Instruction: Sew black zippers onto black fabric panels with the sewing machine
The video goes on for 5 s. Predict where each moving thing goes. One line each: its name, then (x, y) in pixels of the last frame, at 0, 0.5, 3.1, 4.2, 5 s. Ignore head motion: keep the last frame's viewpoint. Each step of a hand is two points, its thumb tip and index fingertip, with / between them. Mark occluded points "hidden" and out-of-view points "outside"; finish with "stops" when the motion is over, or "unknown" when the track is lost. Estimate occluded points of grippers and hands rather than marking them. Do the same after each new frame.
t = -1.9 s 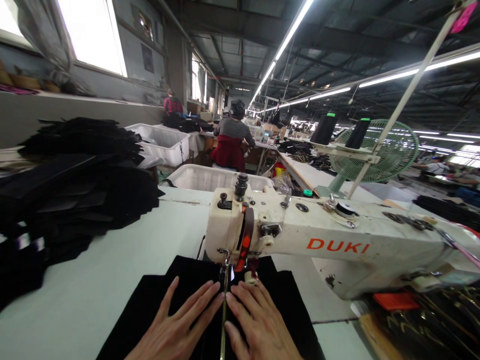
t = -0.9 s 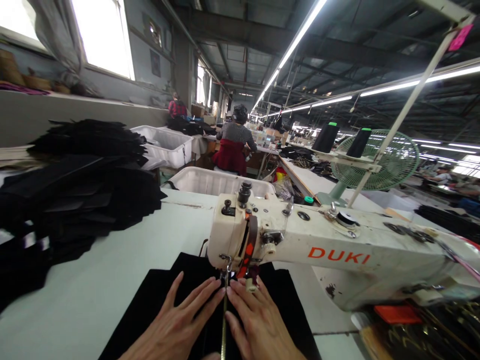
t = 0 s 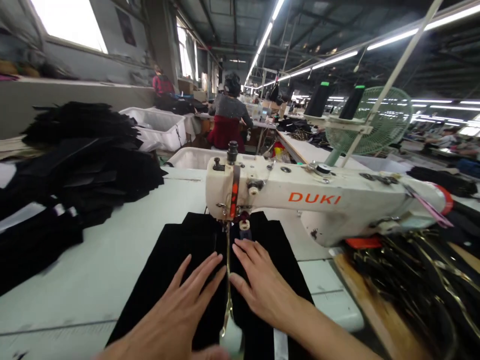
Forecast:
black fabric panel with gold-toothed zipper: (227, 280) (226, 277) (222, 232) (213, 228) (209, 223)
left hand: (223, 334)/(231, 265) (199, 328)/(219, 297) unknown
right hand: (230, 276)/(230, 248) (216, 349)/(217, 310) (225, 252)/(223, 253) (229, 238)/(228, 233) unknown

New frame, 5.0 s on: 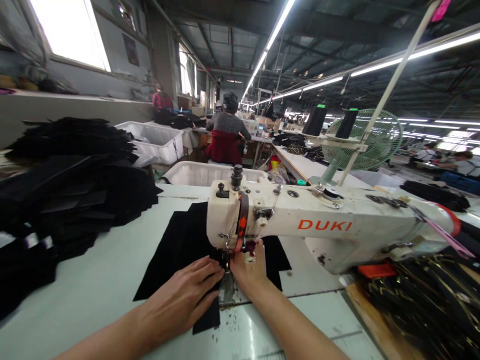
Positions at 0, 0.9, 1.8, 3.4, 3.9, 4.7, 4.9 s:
black fabric panel with gold-toothed zipper: (206, 254) (205, 255) (202, 245) outside outside outside outside
left hand: (213, 290)/(228, 277) (211, 282)/(224, 278) (205, 276)/(226, 267) unknown

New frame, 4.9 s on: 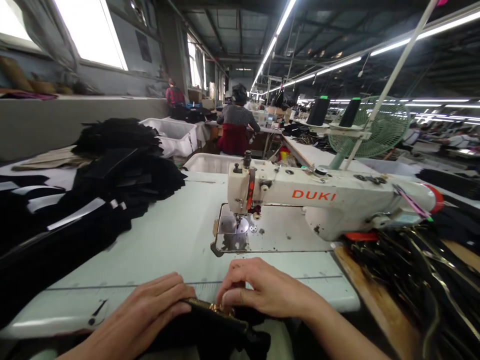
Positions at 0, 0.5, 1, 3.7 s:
black fabric panel with gold-toothed zipper: (206, 328) (193, 312) (183, 330) (216, 329)
left hand: (187, 302)/(193, 308) (182, 298)/(181, 307) (164, 311)/(170, 309) (207, 316)/(210, 327)
right hand: (221, 306)/(216, 308) (221, 293)/(213, 298) (215, 299)/(214, 303) (229, 300)/(229, 303)

